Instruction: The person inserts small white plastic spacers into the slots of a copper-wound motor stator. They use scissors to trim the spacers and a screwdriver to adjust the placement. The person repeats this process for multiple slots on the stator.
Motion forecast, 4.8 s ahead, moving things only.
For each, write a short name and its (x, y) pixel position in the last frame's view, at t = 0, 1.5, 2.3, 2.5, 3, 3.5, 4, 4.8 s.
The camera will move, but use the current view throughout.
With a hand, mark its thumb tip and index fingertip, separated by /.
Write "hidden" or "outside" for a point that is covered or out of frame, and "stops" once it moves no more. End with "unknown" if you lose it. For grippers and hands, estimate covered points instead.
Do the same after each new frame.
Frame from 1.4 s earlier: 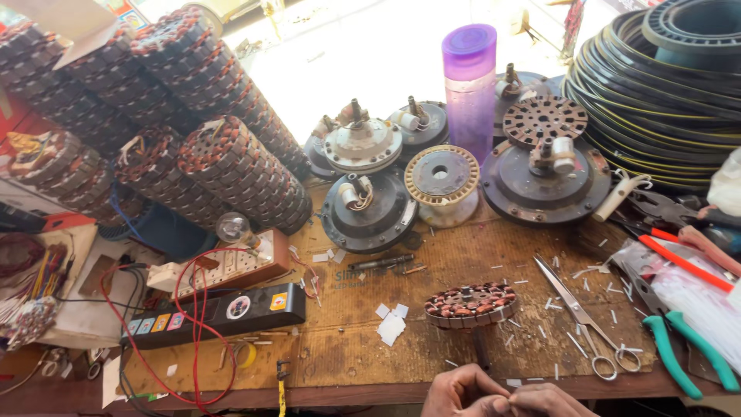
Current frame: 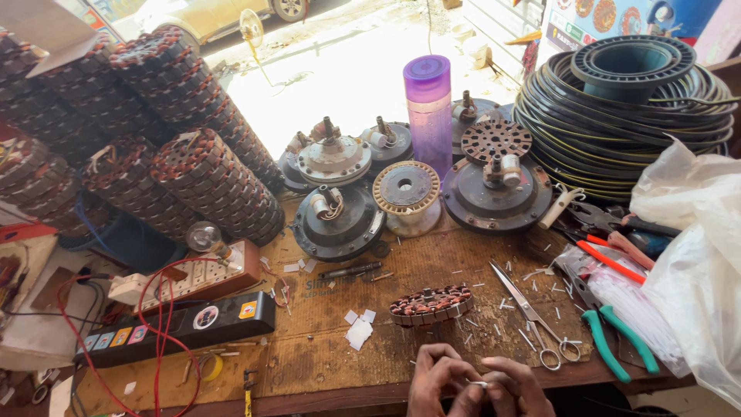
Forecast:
copper-wound motor stator with shaft: (431, 307) (431, 307) (431, 307) (431, 307) (431, 307) (441, 323) (438, 329) (447, 328)
small white plastic spacer: (479, 383) hidden hidden hidden hidden outside (546, 390) (459, 355)
left hand: (471, 382)/(465, 377) outside/(463, 408) outside/(458, 415) outside outside/(464, 394) (435, 360)/(445, 303) (445, 337)/(426, 267) (454, 340)/(450, 294)
right hand: (486, 382)/(486, 362) (483, 415)/(483, 404) outside outside outside outside (547, 396)/(553, 380) (462, 351)/(466, 346)

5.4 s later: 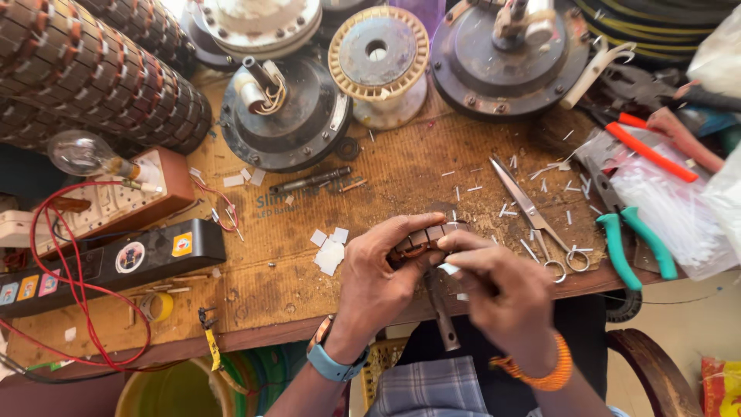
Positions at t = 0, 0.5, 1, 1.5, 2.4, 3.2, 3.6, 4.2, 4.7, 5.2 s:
copper-wound motor stator with shaft: (423, 243) (434, 229) (449, 218) (448, 219) (435, 221) (437, 218) (456, 213) (452, 201) stops
small white plastic spacer: (449, 269) (466, 242) (464, 224) (478, 219) (450, 223) (450, 225) (466, 219) (463, 207) (460, 197) (460, 200)
left hand: (438, 257)/(439, 217) (443, 243)/(443, 205) (458, 235)/(458, 193) (460, 235)/(458, 192) (447, 237)/(449, 197) (441, 232)/(449, 194) (460, 230)/(465, 195) (452, 215)/(450, 186) (447, 218)/(450, 178) (441, 224)/(452, 182)
right hand: (452, 262)/(451, 260) (468, 236)/(471, 228) (478, 234)/(469, 215) (486, 217)/(492, 212) (463, 226)/(462, 215) (462, 229)/(464, 216) (480, 232)/(480, 215) (480, 222)/(465, 191) (488, 211)/(469, 189) (483, 212)/(468, 194)

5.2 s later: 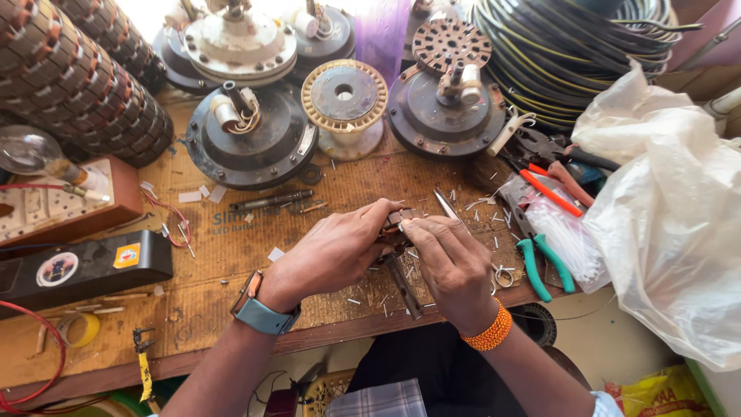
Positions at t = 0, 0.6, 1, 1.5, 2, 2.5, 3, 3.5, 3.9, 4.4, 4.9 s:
copper-wound motor stator with shaft: (395, 226) (386, 269) (378, 275) (380, 271) (379, 270) (381, 272) (384, 272) (380, 258) (374, 266) (376, 272) (383, 267)
small white plastic spacer: (402, 226) (392, 282) (383, 290) (389, 286) (388, 285) (391, 288) (396, 296) (388, 271) (384, 279) (386, 289) (392, 282)
left hand: (385, 247)/(395, 211) (373, 296)/(392, 247) (391, 301)/(364, 256) (389, 287)/(365, 259) (389, 288)/(363, 257) (389, 291)/(364, 262) (394, 319)/(381, 262) (390, 271)/(377, 239) (390, 283)/(372, 248) (385, 289)/(362, 262) (393, 280)/(368, 258)
right hand: (420, 237)/(409, 220) (392, 286)/(399, 240) (383, 294)/(385, 251) (388, 283)/(391, 242) (388, 283)/(391, 244) (394, 284)/(390, 248) (418, 300)/(395, 250) (388, 275)/(384, 231) (383, 278)/(386, 242) (382, 283)/(387, 252) (390, 277)/(392, 250)

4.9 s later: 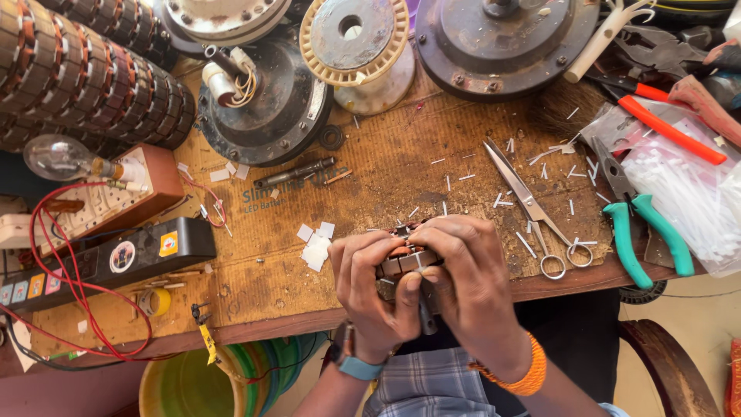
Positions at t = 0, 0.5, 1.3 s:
left hand: (419, 273)/(393, 241) (436, 309)/(404, 270) (422, 283)/(387, 248)
right hand: (419, 264)/(421, 232) (434, 294)/(443, 244) (422, 273)/(421, 224)

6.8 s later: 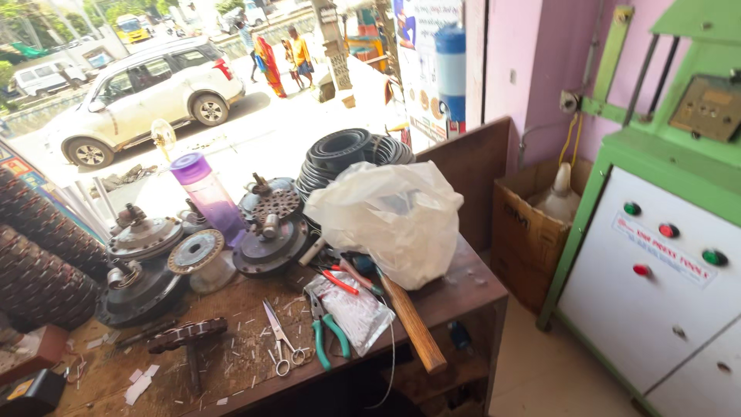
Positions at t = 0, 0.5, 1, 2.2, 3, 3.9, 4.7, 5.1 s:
green-handled screwdriver: hidden hidden hidden (229, 361) (196, 354) (212, 357) (211, 325) (201, 336)

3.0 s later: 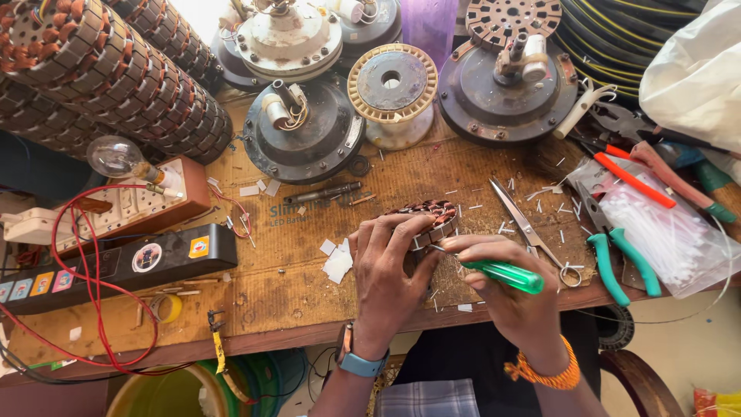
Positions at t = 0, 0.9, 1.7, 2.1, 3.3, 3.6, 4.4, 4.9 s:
green-handled screwdriver: (492, 270) (508, 275) (519, 236) (505, 249) (497, 224) (485, 225) (616, 237) (554, 282)
left hand: (439, 252)/(427, 216) (440, 256)/(439, 217) (444, 259)/(439, 215) (444, 258)/(439, 215) (446, 276)/(433, 216) (436, 269)/(435, 212) (404, 268)/(403, 211) (426, 260)/(434, 198)
right hand: (466, 277)/(466, 258) (495, 270)/(490, 255) (495, 236)/(492, 220) (467, 252)/(467, 233) (456, 231)/(458, 215) (453, 232)/(450, 216) (581, 234)/(580, 224) (517, 278)/(527, 262)

